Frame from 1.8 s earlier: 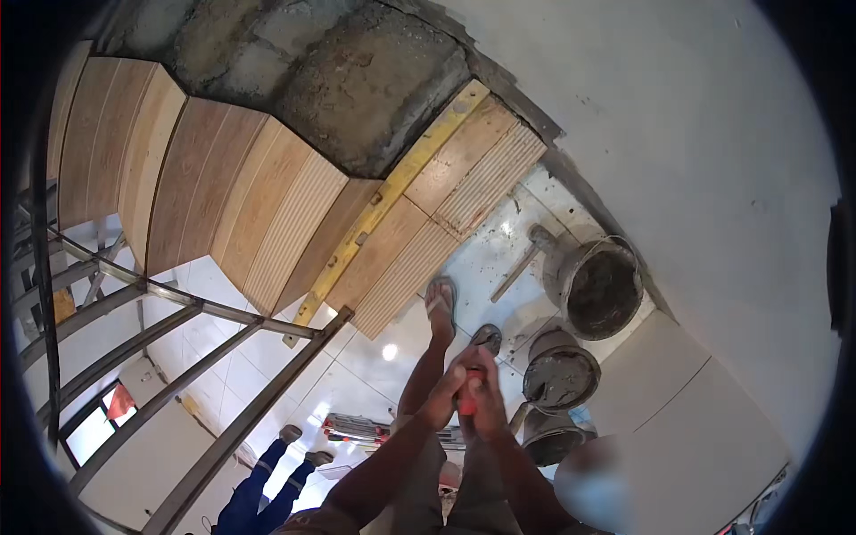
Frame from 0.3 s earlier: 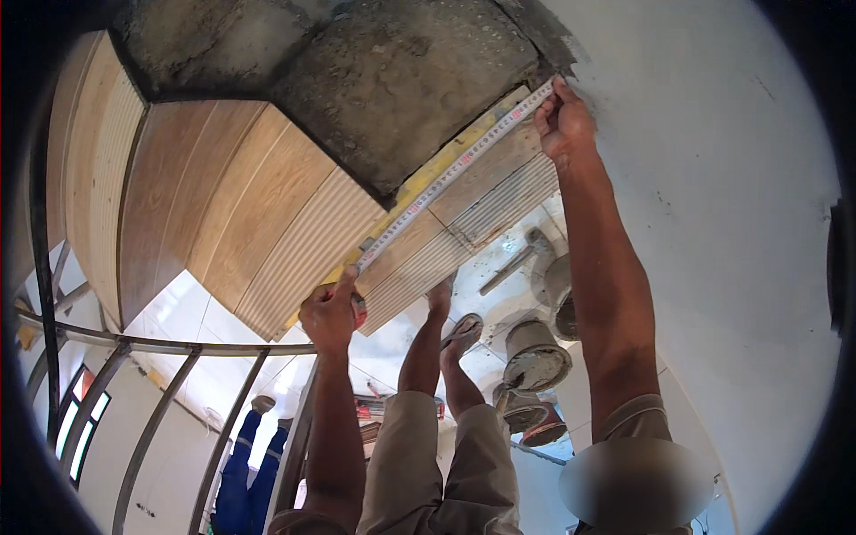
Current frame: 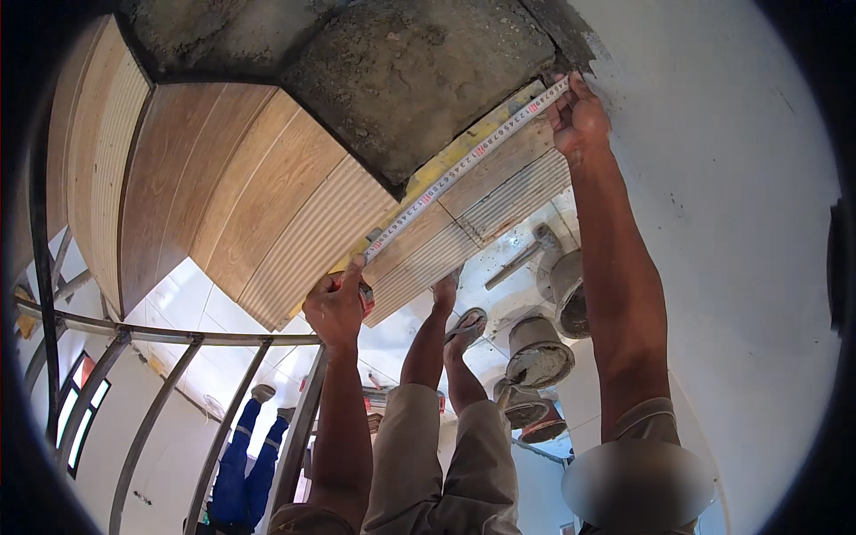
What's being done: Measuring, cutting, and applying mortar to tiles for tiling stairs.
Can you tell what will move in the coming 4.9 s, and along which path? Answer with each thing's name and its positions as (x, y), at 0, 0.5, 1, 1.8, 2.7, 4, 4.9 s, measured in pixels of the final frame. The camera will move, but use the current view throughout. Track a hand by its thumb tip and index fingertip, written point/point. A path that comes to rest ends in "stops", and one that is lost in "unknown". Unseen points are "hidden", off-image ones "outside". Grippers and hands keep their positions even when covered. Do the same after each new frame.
red tape measure: (358, 297) (360, 290) (364, 295) (362, 296) (364, 295) (372, 291) (371, 283)
left hand: (359, 260)/(352, 280) (359, 255)/(344, 285) (359, 254)/(347, 280) (354, 257)/(343, 285) (352, 256)/(342, 283) (365, 253)/(350, 279) (361, 242)/(346, 265)
right hand: (575, 76)/(566, 77) (576, 74)/(566, 71) (582, 71)/(574, 71) (556, 85)/(542, 84) (546, 86)/(534, 85) (557, 88)/(547, 90) (474, 132)/(470, 132)

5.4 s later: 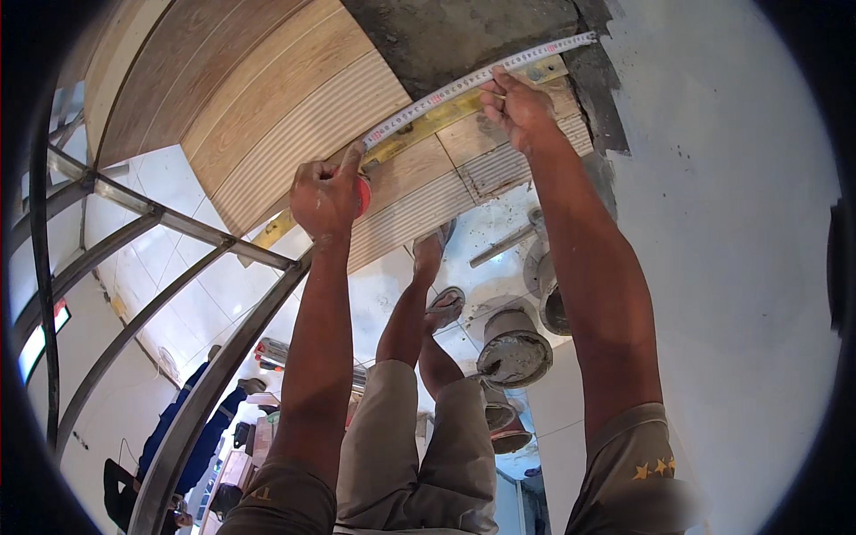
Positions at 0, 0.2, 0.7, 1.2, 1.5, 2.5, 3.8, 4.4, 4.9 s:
red tape measure: (357, 195) (362, 194) (356, 200) (354, 204) (371, 292) (327, 407) (233, 392) (205, 351) (196, 376)
left hand: (360, 150)/(336, 177) (362, 148)/(338, 176) (363, 156)/(337, 179) (352, 164)/(330, 188) (390, 270)/(382, 267) (354, 395)/(343, 395) (262, 393)/(245, 383) (327, 362)/(345, 353) (212, 370)/(203, 369)
right hand: (494, 69)/(487, 76) (497, 72)/(490, 77) (515, 61)/(505, 70) (521, 70)/(512, 75) (531, 182)/(525, 191) (261, 442)/(259, 433) (206, 420)/(201, 413) (278, 424)/(282, 426) (282, 429)/(288, 429)

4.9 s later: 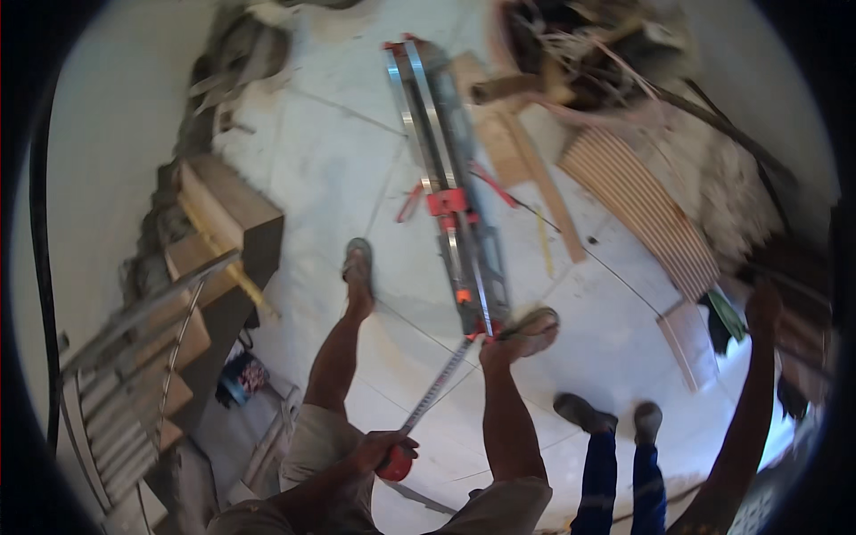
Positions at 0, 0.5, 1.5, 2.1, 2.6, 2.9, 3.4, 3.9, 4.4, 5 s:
red tape measure: (395, 463) (387, 473) (216, 263) (285, 215) (277, 243) (286, 241) (307, 246) (320, 247) (318, 262) (327, 251)
wood-look rectangular tile: hidden (750, 293) (229, 204) (264, 175) (313, 207) (338, 217) (344, 220) (352, 223) stops
left hand: (400, 432)/(412, 447) (391, 441)/(406, 456) (209, 237)/(226, 243) (266, 199)/(276, 188) (257, 229)/(274, 224) (265, 224)/(285, 221) (292, 223)/(310, 226) (307, 224)/(324, 231) (305, 242)/(320, 246) (315, 231)/(329, 235)
right hand: (756, 293)/(758, 278) (770, 301)/(770, 299) (233, 191)/(251, 184) (223, 131)/(260, 125) (268, 192)/(304, 180) (293, 203)/(326, 194) (301, 208)/(332, 199) (317, 208)/(339, 197) (324, 202)/(332, 199) (332, 203)/(333, 196)

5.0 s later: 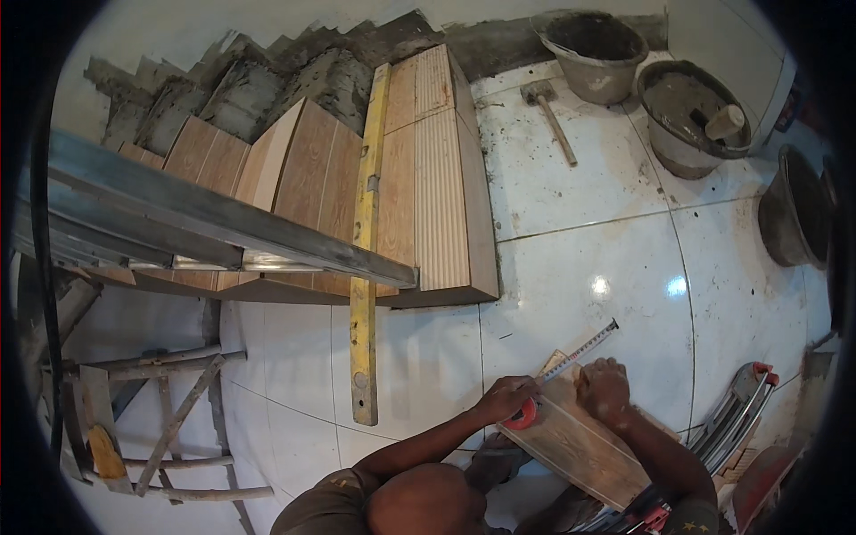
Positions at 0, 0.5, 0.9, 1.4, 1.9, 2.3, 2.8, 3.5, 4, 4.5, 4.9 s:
red tape measure: (519, 412) (550, 418) (562, 410) (586, 407) (594, 408) (594, 414) (619, 414) (623, 415) (624, 412) (628, 416) (634, 413)
yellow spirit level: (366, 225) (366, 225) (366, 225) (361, 221) (382, 232) (373, 245) stops
left hand: (536, 385)/(535, 396) (561, 387)/(569, 393) (559, 382)/(561, 373) (384, 376)/(351, 361) (420, 378)/(396, 366) (400, 379)/(384, 367) (435, 414)/(431, 392) (423, 490)/(425, 469) (403, 481)/(401, 466) (403, 481)/(399, 470) (401, 482)/(397, 474)
right hand: (579, 381)/(587, 376) (571, 375)/(544, 386) (573, 375)/(554, 383) (589, 382)/(582, 390) (594, 385)/(588, 393) (591, 400)/(589, 402) (624, 388)/(617, 391) (629, 387)/(623, 397) (628, 385)/(623, 392) (634, 388)/(627, 396) (641, 383)/(634, 392)

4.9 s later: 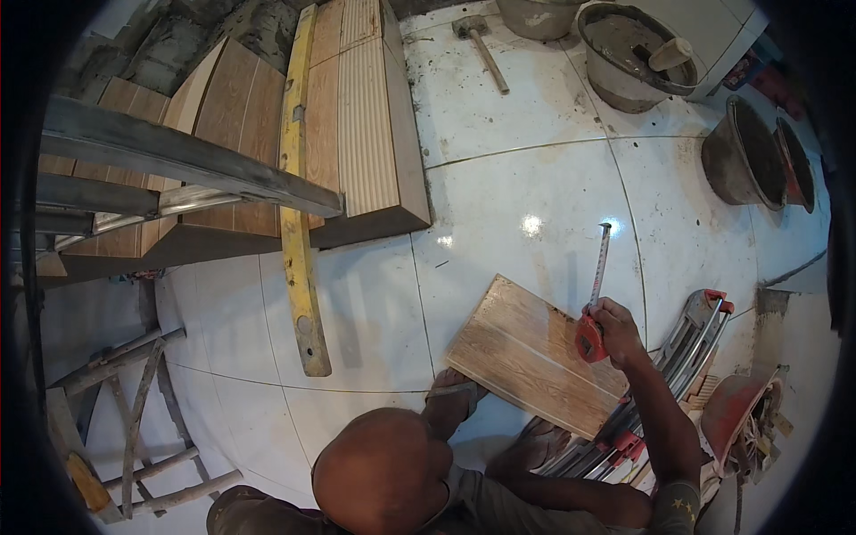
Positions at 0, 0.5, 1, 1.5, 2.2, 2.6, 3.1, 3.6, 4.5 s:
red tape measure: (590, 338) (591, 373) (505, 383) (481, 366) (443, 301) (448, 291) (445, 284) stops
left hand: (358, 436)/(353, 427) (347, 411)/(342, 404) (519, 355)/(521, 358) (491, 347)/(491, 347) (467, 285)/(459, 287) (477, 275)/(458, 276) (490, 274)/(454, 269) stops
right hand: (593, 308)/(586, 317) (597, 343)/(590, 346) (530, 359)/(524, 359) (560, 354)/(554, 356) (607, 368)/(609, 367) (619, 359)/(626, 347) (615, 359)/(621, 348) stops

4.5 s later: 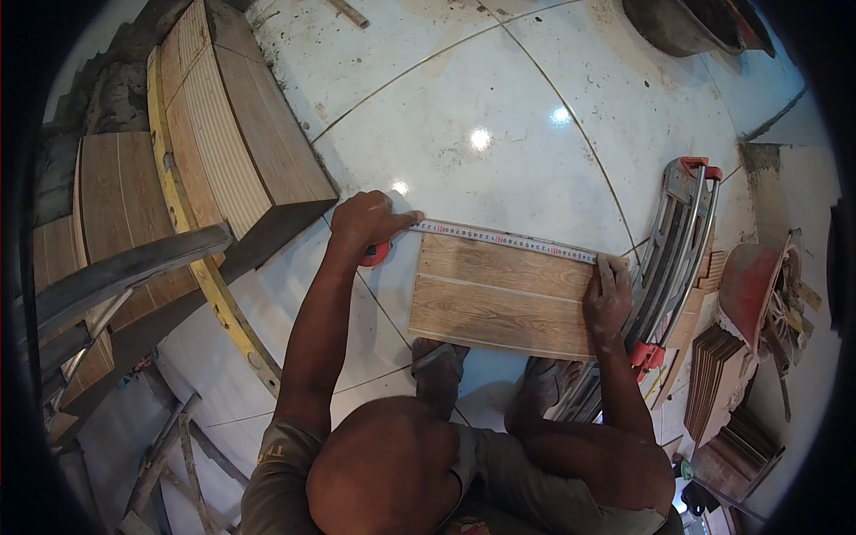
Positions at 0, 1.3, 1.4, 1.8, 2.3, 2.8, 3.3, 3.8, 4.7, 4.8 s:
red tape measure: (374, 250) (379, 252) (379, 253) (380, 255) (401, 252) (437, 186) (430, 182) stops
wood-look rectangular tile: (508, 289) (511, 294) (509, 293) (511, 293) (520, 292) (520, 292) (531, 281) (574, 232) (617, 235) (620, 234)
left hand: (421, 219)/(381, 228) (417, 217)/(373, 220) (417, 218)/(374, 222) (417, 217)/(375, 222) (422, 215)/(398, 213) (442, 151)/(413, 126) (426, 251)/(421, 266) (491, 187)/(484, 194) (517, 177)/(509, 196) (516, 179)/(508, 198)
right hand: (600, 275)/(602, 256) (596, 280)/(596, 264) (596, 276)/(597, 260) (595, 272)/(597, 256) (614, 215)/(614, 201) (526, 372)/(509, 376) (538, 352)/(515, 346) (587, 306)/(568, 295) (651, 316)/(659, 309) (652, 317)/(660, 311)

